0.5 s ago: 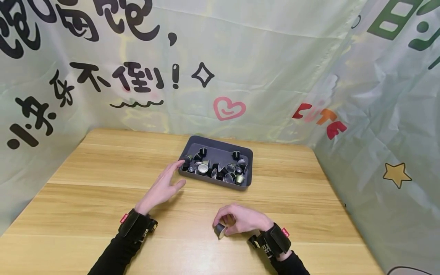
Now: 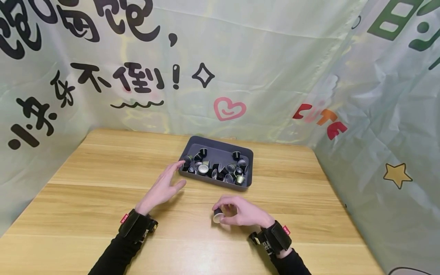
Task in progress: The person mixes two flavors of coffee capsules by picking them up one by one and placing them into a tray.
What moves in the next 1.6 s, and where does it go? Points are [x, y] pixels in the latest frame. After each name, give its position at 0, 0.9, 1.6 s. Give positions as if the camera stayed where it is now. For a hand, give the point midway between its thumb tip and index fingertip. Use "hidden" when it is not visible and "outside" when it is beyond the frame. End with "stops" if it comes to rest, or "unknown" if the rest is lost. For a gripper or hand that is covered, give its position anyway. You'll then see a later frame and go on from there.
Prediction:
black coffee capsule with silver lid: [218, 215] [229, 167] [227, 161]
right hand: [220, 218] [231, 167] [231, 160]

